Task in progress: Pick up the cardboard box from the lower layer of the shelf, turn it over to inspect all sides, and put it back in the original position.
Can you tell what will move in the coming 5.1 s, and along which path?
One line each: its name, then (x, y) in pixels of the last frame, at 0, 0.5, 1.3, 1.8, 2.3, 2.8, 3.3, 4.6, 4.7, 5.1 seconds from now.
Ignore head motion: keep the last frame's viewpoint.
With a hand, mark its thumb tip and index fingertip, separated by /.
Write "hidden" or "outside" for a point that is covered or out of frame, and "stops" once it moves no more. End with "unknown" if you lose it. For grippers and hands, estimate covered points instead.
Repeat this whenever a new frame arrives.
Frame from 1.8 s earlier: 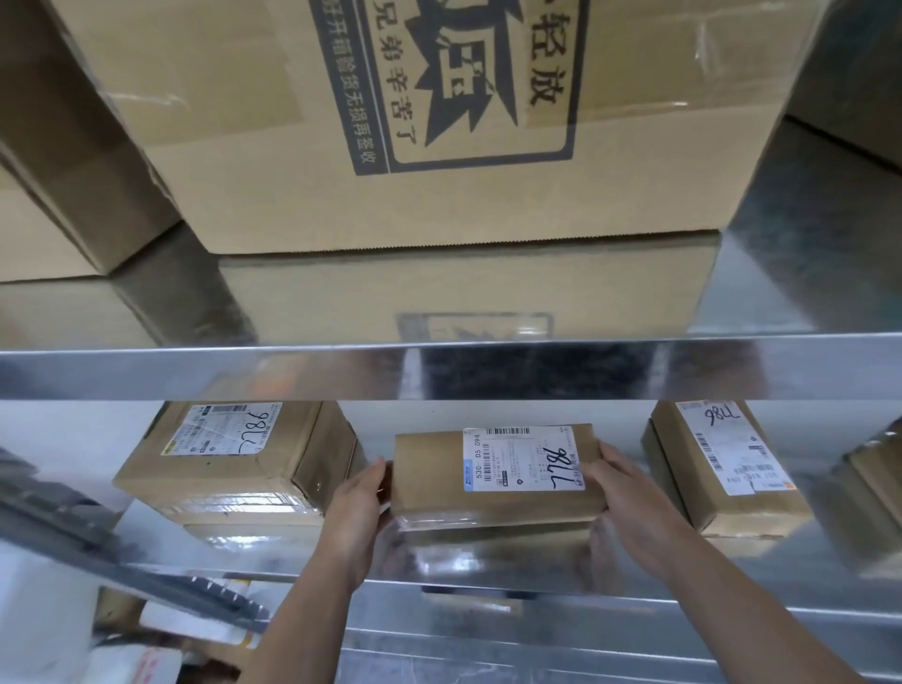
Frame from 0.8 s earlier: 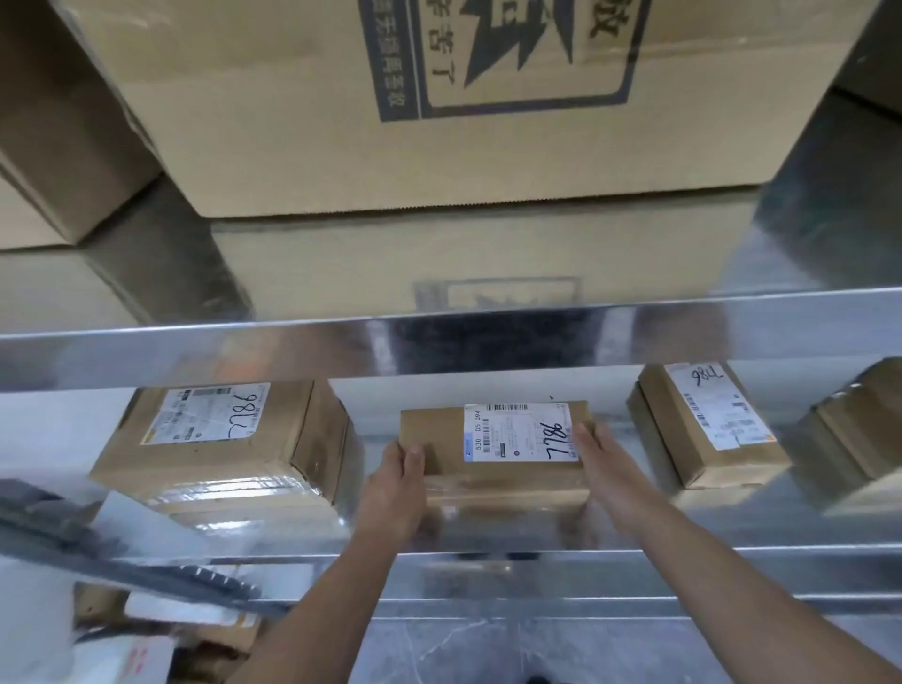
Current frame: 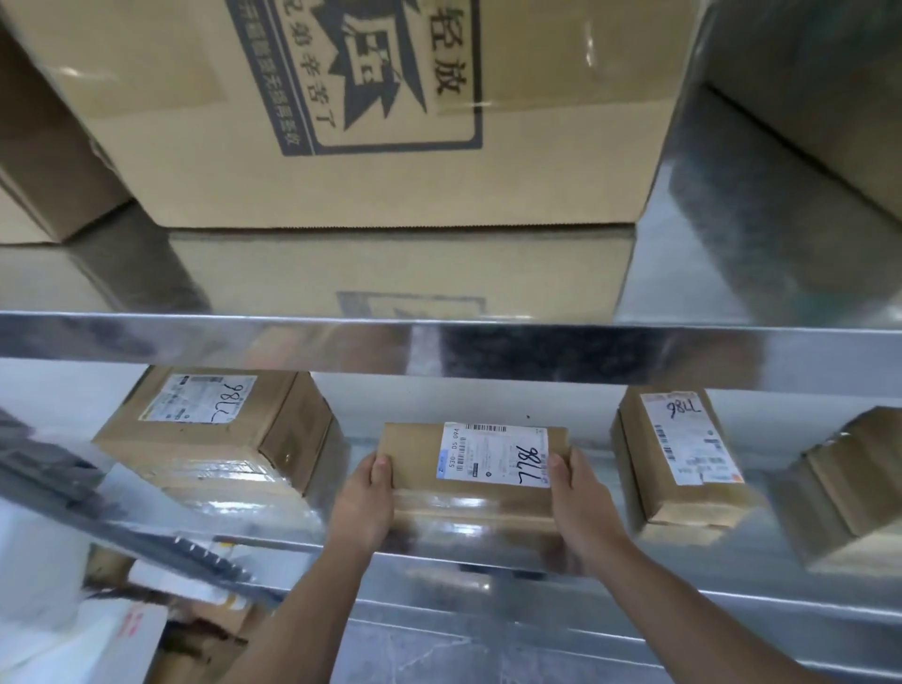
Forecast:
long cardboard box with blue-edged label: (474, 470) (474, 470) (469, 466) (467, 453) (467, 440) stops
left hand: (377, 455)/(389, 457) (380, 448)/(390, 451) (375, 447)/(387, 454) (375, 431)/(388, 439) (378, 422)/(391, 431) (378, 398)/(374, 388) (495, 364)/(492, 371) (673, 445)/(696, 466) (669, 447)/(691, 465) (660, 454)/(691, 473)
right hand: (555, 452)/(547, 465) (555, 453)/(547, 464) (548, 451)/(542, 456) (546, 433)/(539, 445) (543, 417)/(545, 431) (553, 416)/(563, 418) (649, 396)/(632, 413) (724, 445)/(687, 462) (722, 448)/(685, 464) (722, 454)/(682, 465)

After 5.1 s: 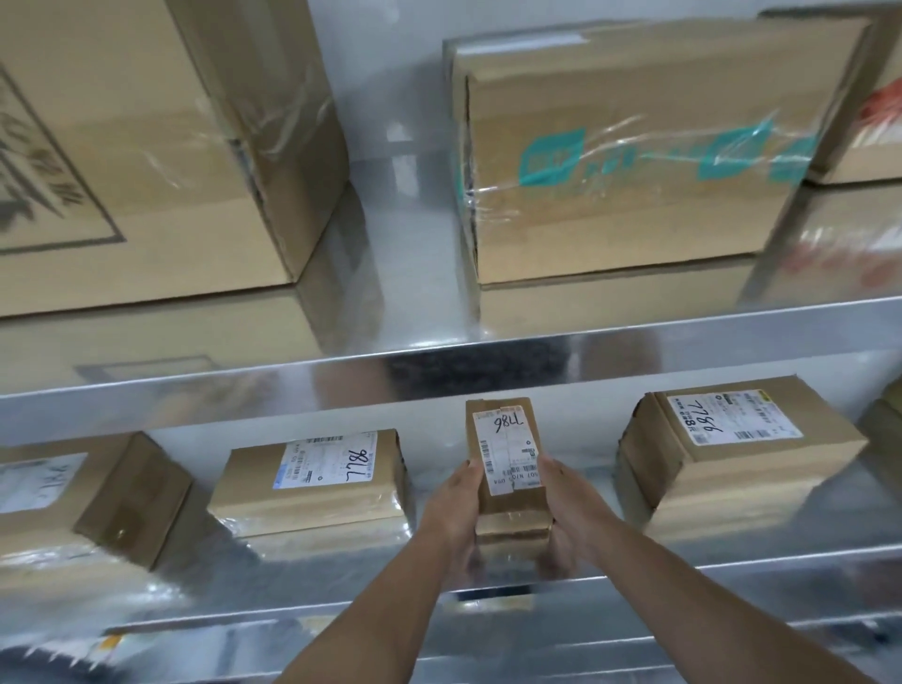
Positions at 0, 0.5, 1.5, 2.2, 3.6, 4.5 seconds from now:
left hand: (476, 464)/(505, 476) (481, 484)/(510, 490) (466, 445)/(485, 437) (446, 461)/(472, 476) (446, 444)/(475, 448) (443, 439)/(464, 442)
right hand: (537, 455)/(510, 470) (548, 447)/(523, 473) (567, 432)/(538, 437) (571, 437)/(535, 457) (561, 427)/(535, 440) (564, 418)/(534, 438)

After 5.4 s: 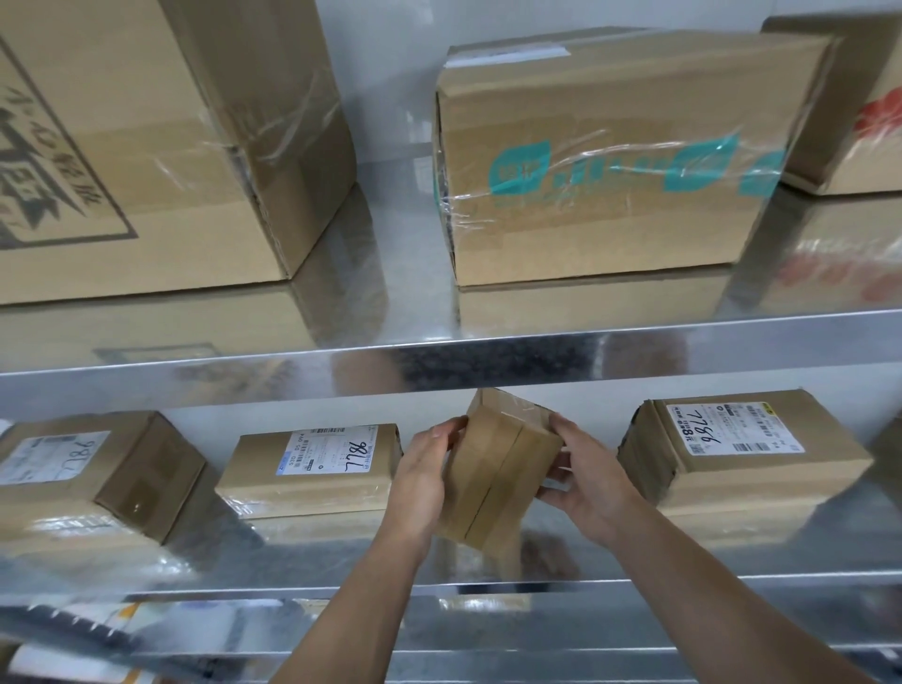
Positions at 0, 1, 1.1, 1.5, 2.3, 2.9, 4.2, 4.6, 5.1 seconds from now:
small cardboard box with orange-marked label: (499, 468) (503, 462) (503, 462) (503, 458) (500, 449) (503, 452) (520, 458) (511, 463) (507, 460)
left hand: (436, 422)/(466, 414) (406, 437)/(436, 437) (404, 431)/(434, 431) (402, 427)/(432, 419) (425, 440)/(434, 417) (433, 417)/(457, 414) (469, 446)/(487, 463) (466, 451)/(480, 467) (446, 441)/(457, 452)
right hand: (548, 419)/(538, 430) (585, 470)/(581, 445) (585, 472)/(569, 451) (586, 474)/(566, 455) (579, 466)/(555, 459) (570, 435)/(554, 453) (561, 477)/(531, 481) (565, 427)/(529, 455) (561, 432)/(525, 433)

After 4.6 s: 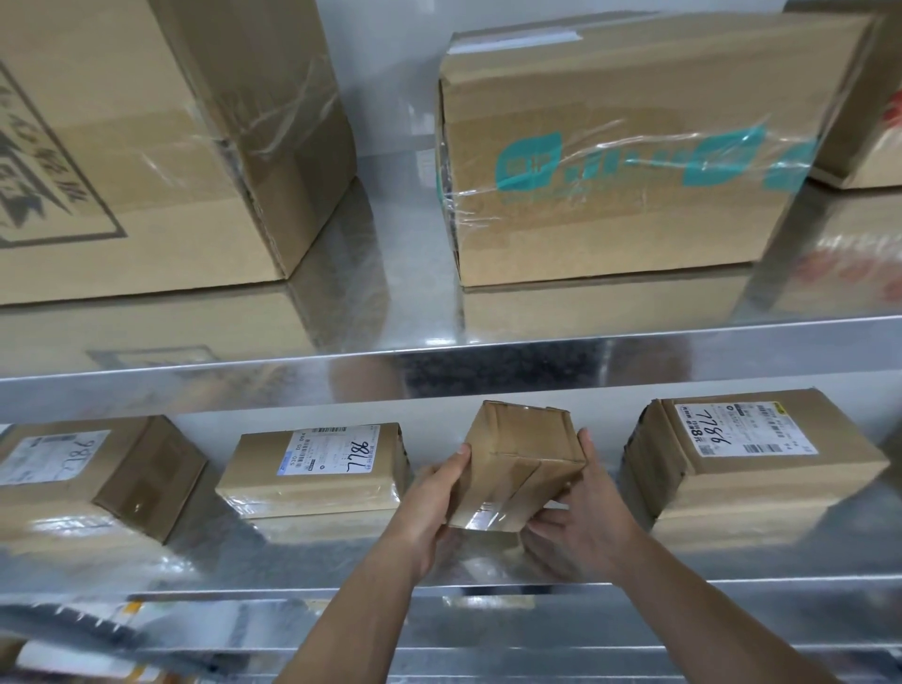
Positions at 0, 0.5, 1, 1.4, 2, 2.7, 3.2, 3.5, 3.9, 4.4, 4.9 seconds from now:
small cardboard box with orange-marked label: (516, 464) (512, 462) (508, 456) (512, 464) (506, 467) (522, 482) stops
left hand: (469, 452)/(484, 468) (449, 442)/(460, 453) (421, 445)/(440, 445) (412, 432)/(440, 435) (411, 436)/(440, 449) (470, 477)/(476, 481) (462, 470)/(462, 481) stops
right hand: (571, 428)/(534, 455) (568, 434)/(531, 433) (587, 447)/(566, 435) (596, 460)/(575, 458) (585, 460)/(565, 448) (567, 479)/(575, 473) (562, 468)/(569, 477) (565, 469)/(572, 475) (565, 468)/(571, 477) stops

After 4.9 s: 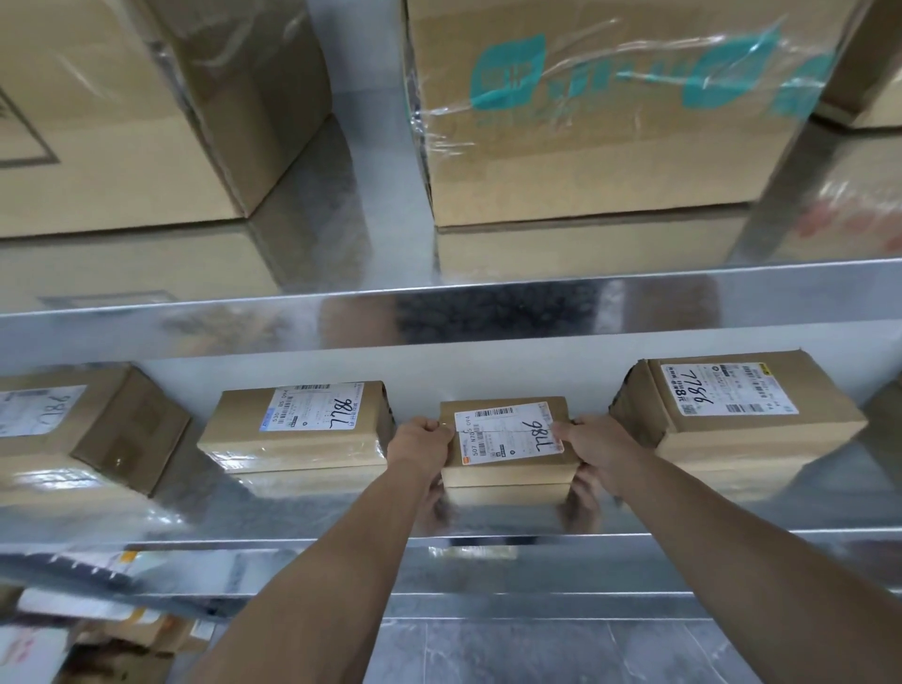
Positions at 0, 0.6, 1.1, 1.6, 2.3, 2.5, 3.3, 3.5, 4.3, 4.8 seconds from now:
left hand: (446, 425)/(445, 437) (438, 415)/(453, 425) (431, 418)/(447, 428) (426, 396)/(431, 412) (448, 415)/(439, 425) (449, 410)/(440, 422) (441, 414)/(437, 424) (432, 408)/(431, 420) (443, 427)/(436, 414) (448, 434)/(448, 430)
right hand: (547, 430)/(549, 439) (564, 402)/(547, 425) (559, 406)/(540, 427) (570, 391)/(554, 408) (525, 414)/(551, 425) (531, 412)/(543, 433) (550, 396)/(551, 426) (569, 379)/(555, 410) (549, 421)/(558, 426) (537, 427)/(548, 428)

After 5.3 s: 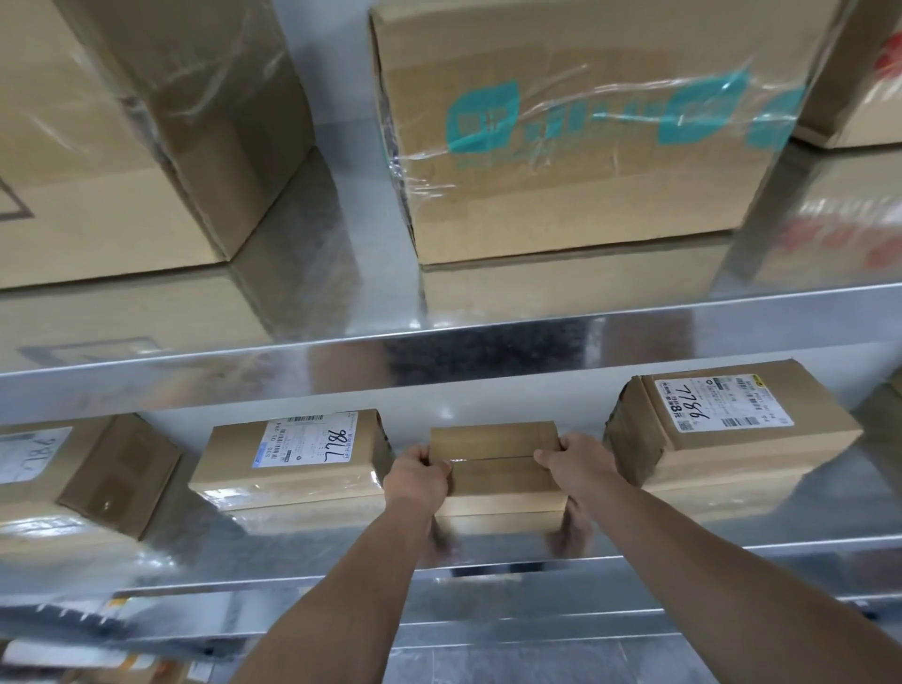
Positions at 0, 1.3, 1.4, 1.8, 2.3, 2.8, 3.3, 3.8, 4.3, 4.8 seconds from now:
small cardboard box with orange-marked label: (498, 468) (477, 446) (477, 447) (473, 450) (476, 456) (474, 454) (480, 447) (481, 425) (494, 443) (493, 455)
left hand: (441, 462)/(443, 465) (436, 394)/(453, 377) (438, 398)/(443, 376) (442, 413)/(453, 406) (446, 421)/(443, 420) (444, 421)/(442, 416) (415, 442)/(435, 436) (414, 419)/(424, 419) (443, 411)/(445, 438) (450, 436)/(447, 455)
right hand: (539, 448)/(546, 453) (514, 389)/(497, 409) (521, 385)/(501, 412) (498, 397)/(496, 411) (491, 413)/(492, 420) (490, 413)/(489, 416) (521, 430)/(517, 466) (527, 406)/(547, 420) (524, 417)/(553, 423) (527, 431)/(552, 432)

